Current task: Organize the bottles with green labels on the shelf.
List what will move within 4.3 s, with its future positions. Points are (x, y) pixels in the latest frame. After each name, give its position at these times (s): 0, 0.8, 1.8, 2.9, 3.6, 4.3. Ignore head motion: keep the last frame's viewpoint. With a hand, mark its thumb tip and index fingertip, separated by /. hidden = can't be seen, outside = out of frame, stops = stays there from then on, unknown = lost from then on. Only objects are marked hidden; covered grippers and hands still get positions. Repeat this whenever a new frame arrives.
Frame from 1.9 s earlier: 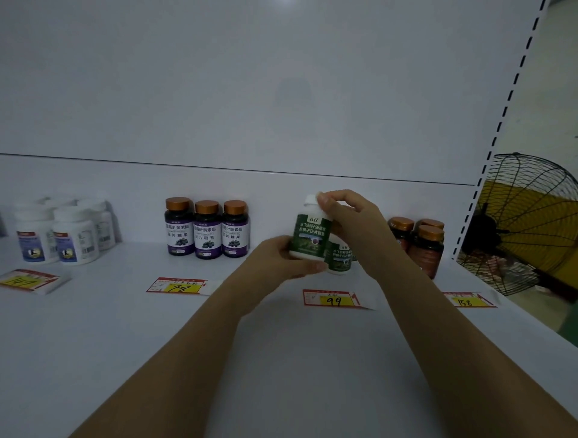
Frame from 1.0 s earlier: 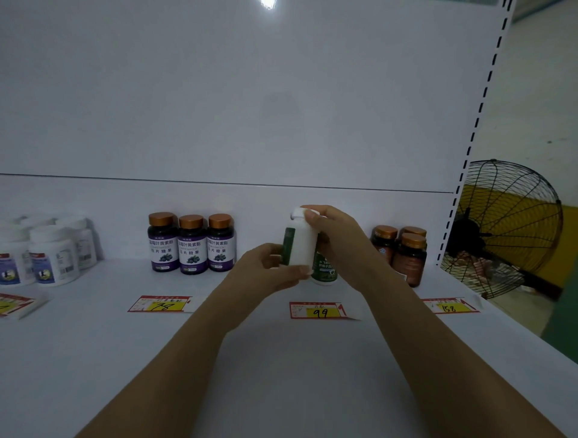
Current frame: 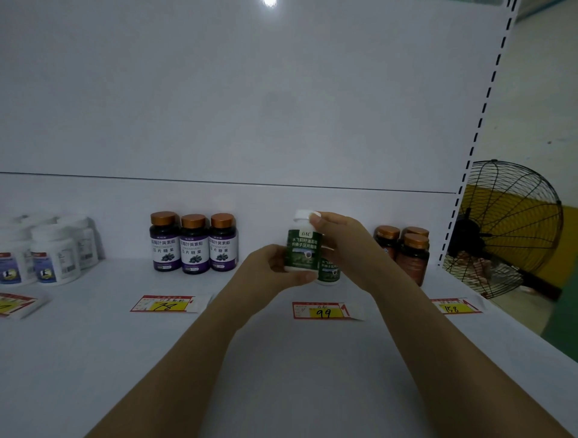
white bottle with green label: (304, 242) (268, 239) (296, 244) (279, 249) (281, 243) (281, 243)
white bottle with green label: hidden hidden hidden (303, 257) (305, 240) (299, 249)
left hand: (315, 272)/(304, 251) (274, 253)/(263, 217) (307, 264)/(297, 262) (281, 288)/(267, 269) (282, 289)/(269, 268) (317, 285)/(309, 264)
right hand: (311, 218)/(300, 221) (261, 257)/(265, 217) (297, 223)/(296, 227) (275, 229)/(285, 223) (299, 217)/(306, 207) (303, 211)/(297, 219)

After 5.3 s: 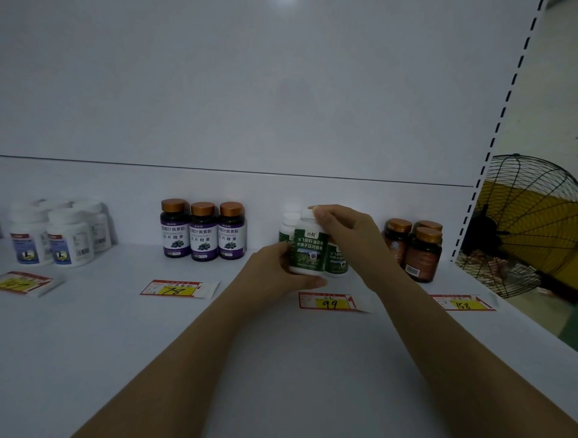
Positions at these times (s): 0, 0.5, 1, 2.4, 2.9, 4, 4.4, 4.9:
white bottle with green label: (310, 242) (313, 240) (314, 236) (315, 239) (294, 227) (312, 255) (310, 242) (314, 243)
left hand: (327, 280)/(316, 255) (331, 273)/(327, 253) (331, 267)/(323, 242) (328, 264)/(318, 245) (300, 256)/(288, 220) (317, 235)/(321, 258) (316, 260)/(315, 256) (321, 273)/(311, 248)
right hand: (317, 208)/(307, 210) (322, 207)/(314, 205) (321, 211)/(312, 203) (316, 210)/(309, 220) (294, 235)/(296, 204) (310, 221)/(306, 238) (308, 221)/(304, 219) (316, 218)/(315, 204)

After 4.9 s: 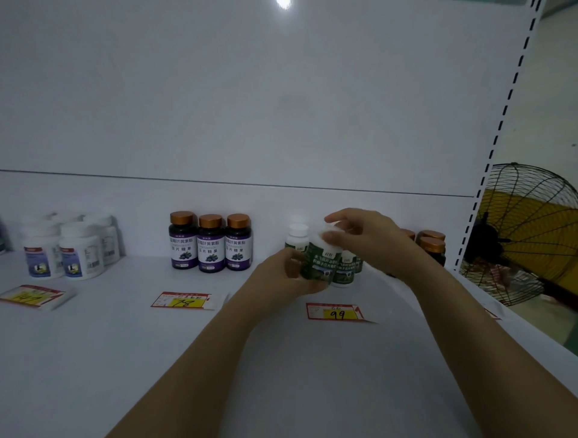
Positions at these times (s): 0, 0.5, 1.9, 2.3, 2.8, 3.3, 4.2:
white bottle with green label: (322, 255) (321, 211) (322, 247) (322, 247) hidden hidden hidden
white bottle with green label: (359, 262) (359, 262) (356, 246) (358, 209) (325, 254) (331, 256) (333, 256)
left hand: (328, 284)/(318, 258) (298, 288)/(289, 269) (298, 289)/(290, 269) (324, 278)/(305, 246) (334, 281)/(333, 265) (335, 286)/(332, 267) (337, 289)/(324, 261)
right hand: (323, 230)/(321, 216) (325, 187)/(327, 178) (345, 224)/(356, 228) (357, 172)/(361, 180) (322, 218)/(319, 231) (324, 220)/(321, 225) (319, 222)/(325, 224)

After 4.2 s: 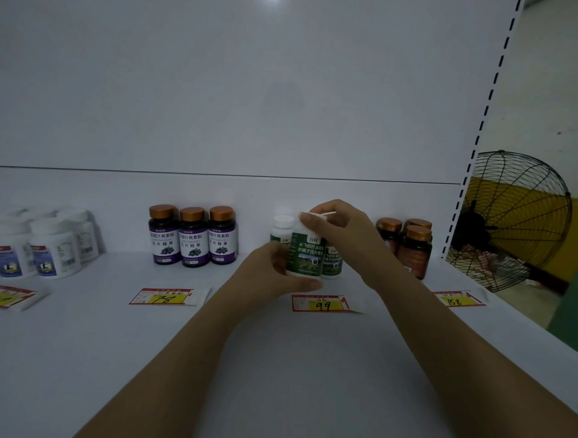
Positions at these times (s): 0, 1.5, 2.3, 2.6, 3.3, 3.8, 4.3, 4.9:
white bottle with green label: (308, 246) (305, 237) (306, 234) (306, 236) (278, 231) (305, 240) (304, 262) (339, 195)
left hand: (321, 281)/(308, 252) (322, 266)/(298, 241) (321, 268)/(315, 246) (321, 271)/(316, 251) (281, 245)/(269, 208) (309, 246)/(312, 252) (307, 248)/(310, 267) (309, 266)/(296, 246)
right hand: (302, 212)/(308, 214) (306, 211)/(302, 203) (313, 210)/(302, 204) (313, 212)/(302, 208) (271, 247)/(276, 211) (301, 211)/(299, 221) (301, 226)/(298, 243) (338, 168)/(344, 158)

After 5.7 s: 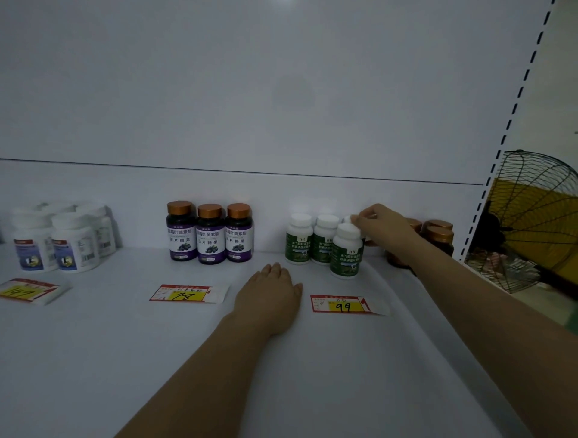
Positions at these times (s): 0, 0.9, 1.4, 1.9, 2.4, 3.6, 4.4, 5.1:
brown bottle with orange cap: (437, 247) (437, 247) (445, 257) (450, 250) (457, 245) (464, 240) (512, 224) (491, 251)
left hand: (298, 282)/(284, 261) (333, 252)/(318, 256) (430, 293)/(408, 266) (440, 279)/(418, 270) (475, 269)/(455, 265) (474, 271)/(449, 251) (460, 271)/(434, 249) (430, 293)/(405, 280)
right hand: (351, 212)/(359, 216) (487, 215)/(479, 221) (437, 230)/(433, 230) (439, 224)/(437, 216) (460, 211)/(444, 222) (472, 205)/(454, 204) (486, 198)/(479, 188) (470, 223)/(454, 206)

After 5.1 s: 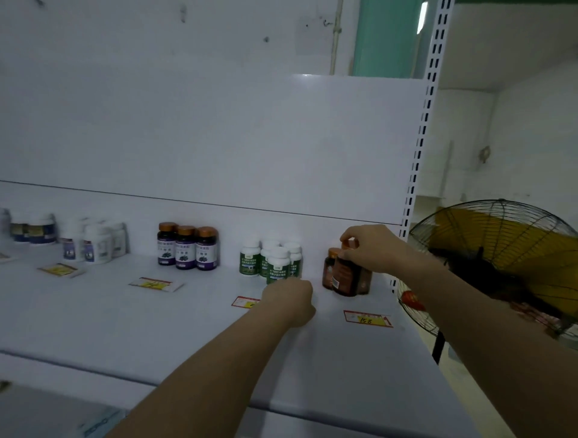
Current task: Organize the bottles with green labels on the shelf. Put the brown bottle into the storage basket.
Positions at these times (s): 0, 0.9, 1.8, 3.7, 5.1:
brown bottle with orange cap: (347, 269) outside outside outside outside
left hand: (311, 300)/(301, 290) outside outside outside outside
right hand: (337, 248)/(339, 237) outside outside outside outside

